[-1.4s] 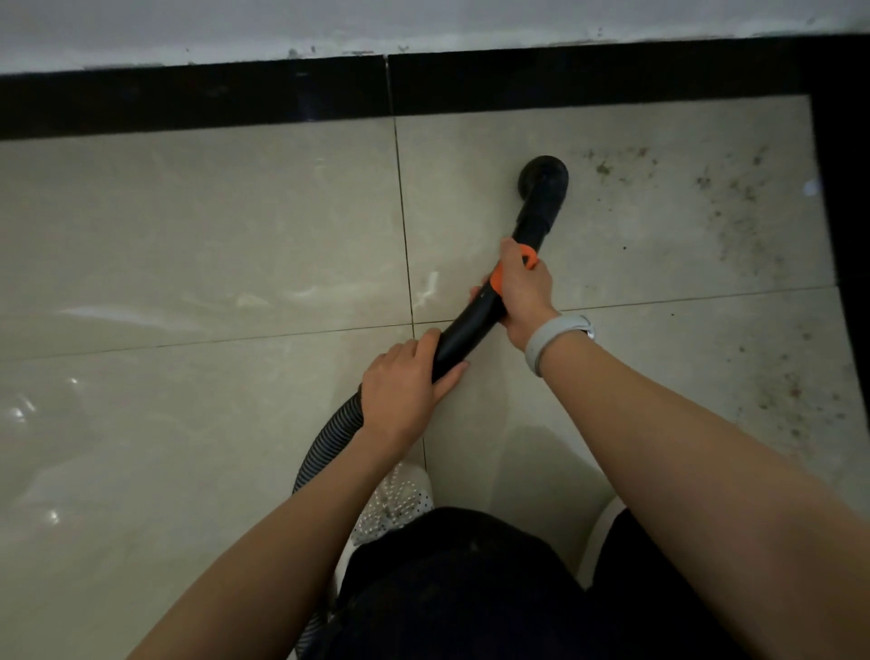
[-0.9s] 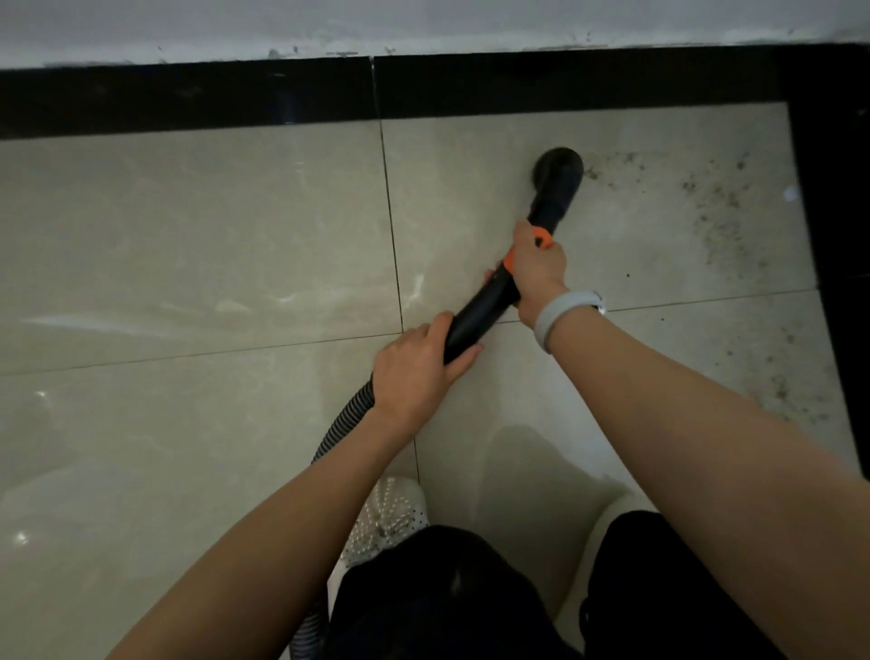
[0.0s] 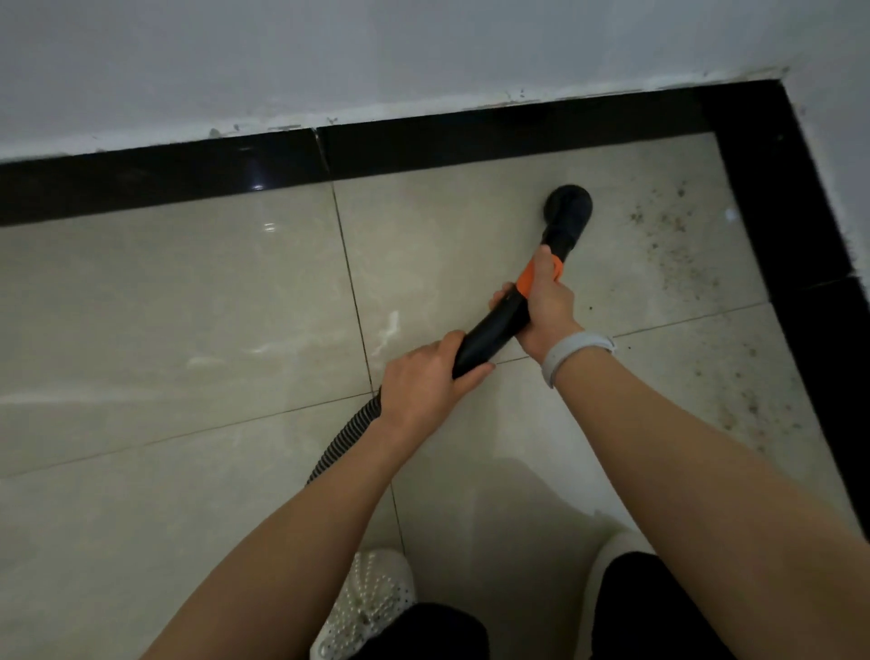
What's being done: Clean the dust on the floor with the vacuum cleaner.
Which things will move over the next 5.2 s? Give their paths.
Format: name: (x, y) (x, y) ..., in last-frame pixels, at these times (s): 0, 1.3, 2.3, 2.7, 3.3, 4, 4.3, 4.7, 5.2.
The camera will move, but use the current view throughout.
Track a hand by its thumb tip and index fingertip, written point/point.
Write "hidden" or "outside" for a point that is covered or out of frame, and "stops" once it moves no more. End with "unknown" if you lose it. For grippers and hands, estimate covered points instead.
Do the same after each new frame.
black vacuum hose with orange collar and brush nozzle: (530, 280) (616, 251) (692, 171) (701, 211) (712, 235) (664, 242) (651, 243) (569, 318) (500, 374)
left hand: (492, 359)/(463, 340) (587, 315)/(538, 297) (655, 225)/(624, 225) (659, 265)/(629, 264) (668, 286)/(632, 270) (635, 300)/(591, 289) (610, 291)/(575, 278) (561, 344)/(522, 347) (507, 395)/(473, 393)
right hand: (531, 249)/(517, 277) (615, 224)/(599, 248) (697, 144)/(680, 162) (700, 176)/(672, 211) (715, 209)/(687, 232) (665, 213)/(643, 238) (656, 208)/(639, 231) (599, 267)/(577, 286) (540, 310)/(525, 332)

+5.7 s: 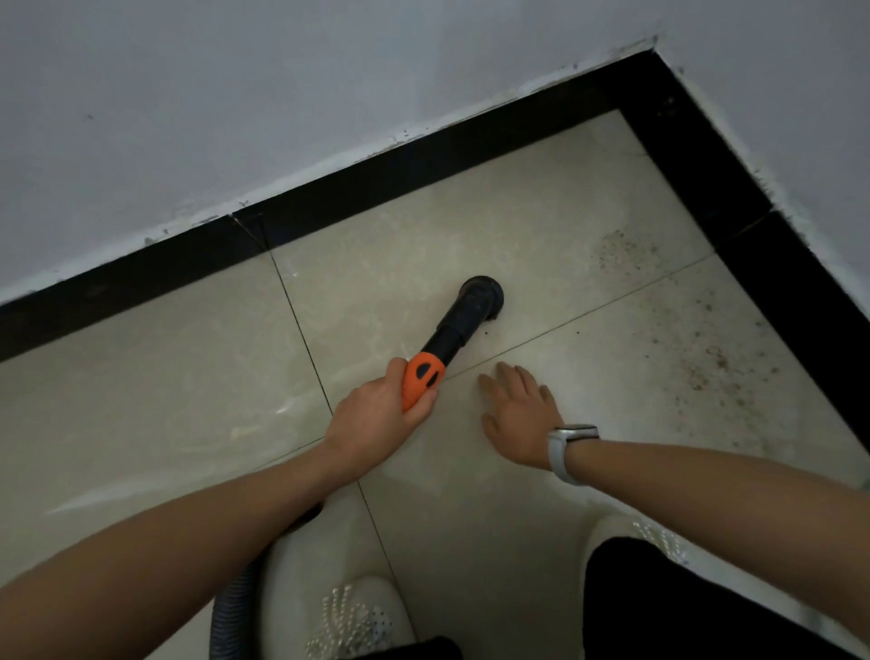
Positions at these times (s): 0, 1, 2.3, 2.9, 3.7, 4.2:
black vacuum hose with orange collar and brush nozzle: (421, 378) (495, 410) (594, 258) (551, 209) (615, 251) (524, 296)
left hand: (435, 383)/(409, 370) (508, 415)/(488, 391) (568, 307)/(543, 285) (520, 247)/(504, 229) (570, 277)/(553, 262) (484, 321)/(473, 305)
right hand: (483, 410)/(483, 366) (582, 388)/(580, 375) (632, 208)/(613, 232) (551, 183)/(551, 196) (624, 230)/(616, 256) (537, 267)/(530, 284)

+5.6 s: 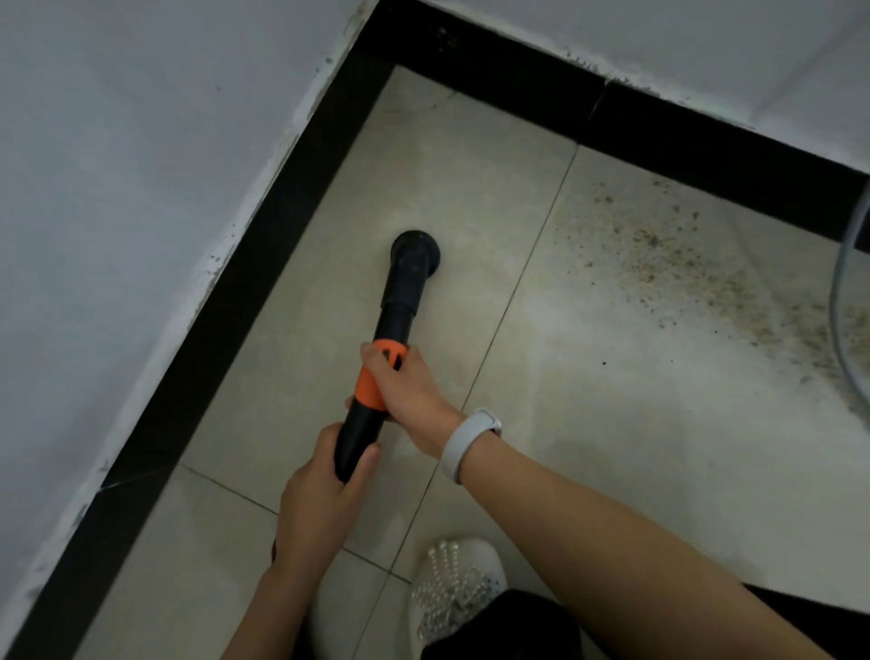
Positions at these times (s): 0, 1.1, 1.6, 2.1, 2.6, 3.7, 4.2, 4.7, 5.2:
black vacuum hose with orange collar and brush nozzle: (377, 378) (621, 495) (573, 425) (579, 489) (511, 464) (659, 431) (510, 357) (535, 255) (582, 239)
left hand: (372, 443)/(357, 427) (588, 553)/(560, 488) (542, 475)/(510, 456) (577, 529)/(543, 518) (514, 505)/(481, 508) (653, 466)/(606, 455) (496, 403)/(468, 424) (516, 336)/(485, 350) (553, 326)/(519, 332)
right hand: (361, 345)/(376, 357) (633, 451)/(625, 461) (599, 369)/(595, 386) (620, 430)/(598, 453) (536, 393)/(519, 418) (695, 372)/(675, 400) (518, 300)/(518, 320) (522, 224)/(524, 250) (575, 207)/(569, 234)

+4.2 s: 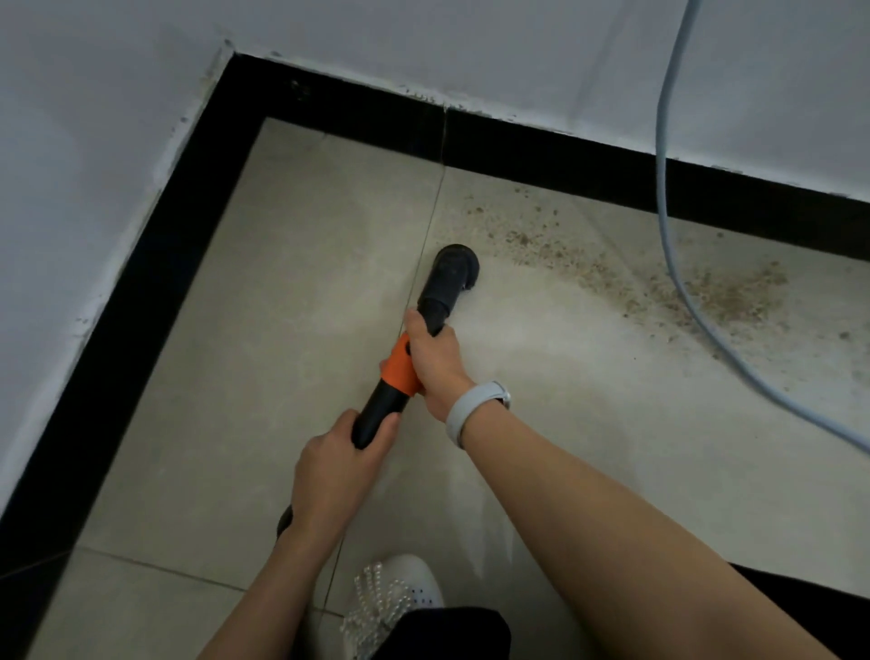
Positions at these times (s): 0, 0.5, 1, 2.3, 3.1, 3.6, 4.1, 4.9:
black vacuum hose with orange collar and brush nozzle: (402, 366) (406, 268) (448, 247) (426, 257) (539, 294) (459, 296) (413, 328) (429, 297)
left hand: (391, 412)/(369, 438) (400, 345)/(377, 364) (434, 329)/(408, 341) (411, 347)/(396, 364) (499, 366)/(470, 373) (430, 383)/(406, 385) (404, 397)/(387, 403) (424, 364)/(409, 371)
right hand: (402, 311)/(410, 331) (392, 242)/(398, 265) (437, 220)/(441, 245) (410, 231)/(423, 254) (537, 262)/(530, 285) (457, 266)/(454, 291) (406, 294)/(410, 318) (421, 264)/(426, 288)

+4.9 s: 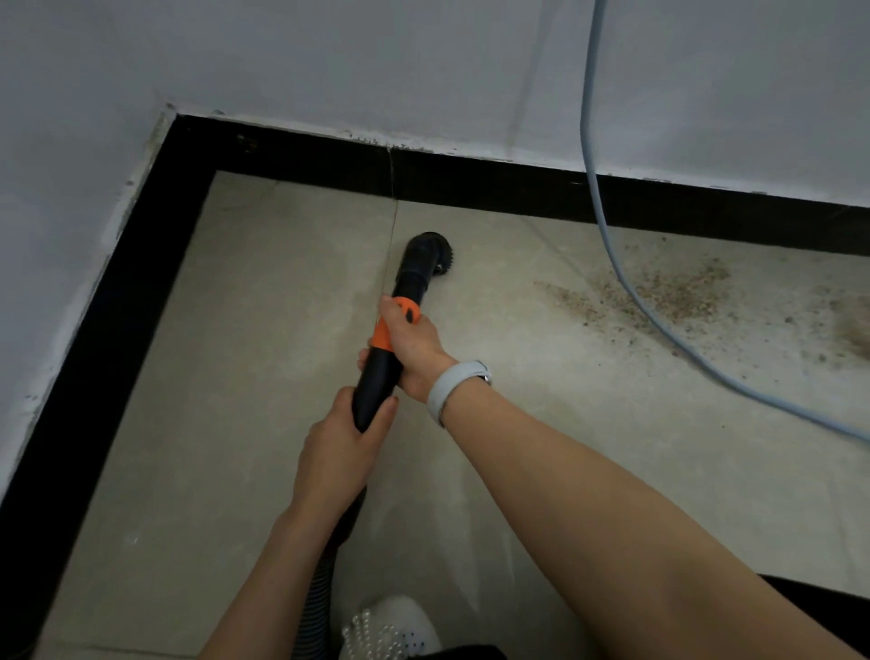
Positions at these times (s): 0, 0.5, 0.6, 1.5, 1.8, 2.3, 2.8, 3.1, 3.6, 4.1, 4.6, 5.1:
black vacuum hose with orange collar and brush nozzle: (389, 331) (537, 349) (548, 354) (494, 406) (629, 499) (631, 458) (833, 534) (786, 514) (591, 407) (576, 398) (807, 511) (769, 480)
left hand: (391, 399)/(377, 407) (502, 402)/(473, 400) (507, 403)/(480, 399) (459, 459)/(432, 456) (578, 541)/(544, 511) (594, 507)/(557, 484) (780, 564)/(732, 519) (736, 548)/(692, 499) (558, 458)/(522, 440) (550, 453)/(514, 439) (758, 553)/(710, 503) (717, 517)/(672, 474)
right hand: (378, 300)/(386, 322) (544, 321)/(534, 341) (557, 327)/(544, 344) (503, 372)/(508, 385) (638, 469)/(643, 483) (640, 419)/(641, 431) (838, 499)/(837, 514) (788, 476)/(781, 488) (600, 373)/(601, 386) (579, 359)/(582, 373) (808, 471)/(797, 485) (764, 444)/(754, 455)

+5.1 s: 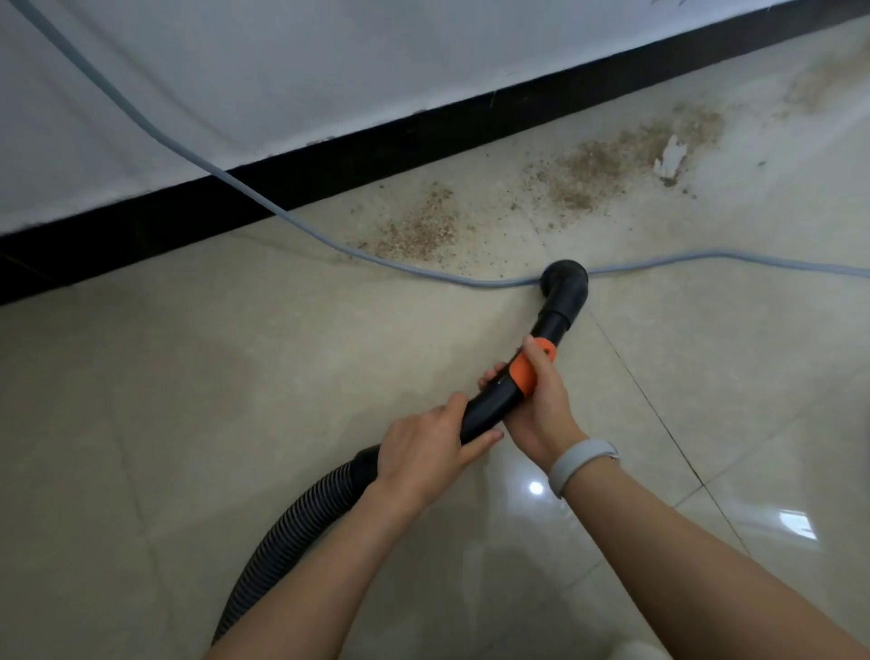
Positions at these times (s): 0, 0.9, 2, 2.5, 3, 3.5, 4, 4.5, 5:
black vacuum hose with orange collar and brush nozzle: (529, 367) (373, 251) (306, 293) (296, 294) (399, 241) (488, 188) (400, 238) (261, 305) (340, 327)
gray power cord: (415, 271) (324, 289) (277, 386) stops
left hand: (502, 426)/(464, 407) (304, 281)/(308, 261) (334, 381)/(312, 375) (322, 386)/(302, 404) (409, 321)/(395, 334) (487, 260)/(459, 271) (409, 315)/(382, 341) (298, 388)/(283, 421) (349, 423)/(323, 450)
right hand: (515, 337)/(515, 350) (342, 234)/(361, 242) (276, 287)/(298, 294) (265, 298)/(276, 310) (374, 242)/(379, 253) (462, 183)/(462, 201) (372, 240)/(377, 253) (230, 312)/(243, 327) (308, 332)/(320, 345)

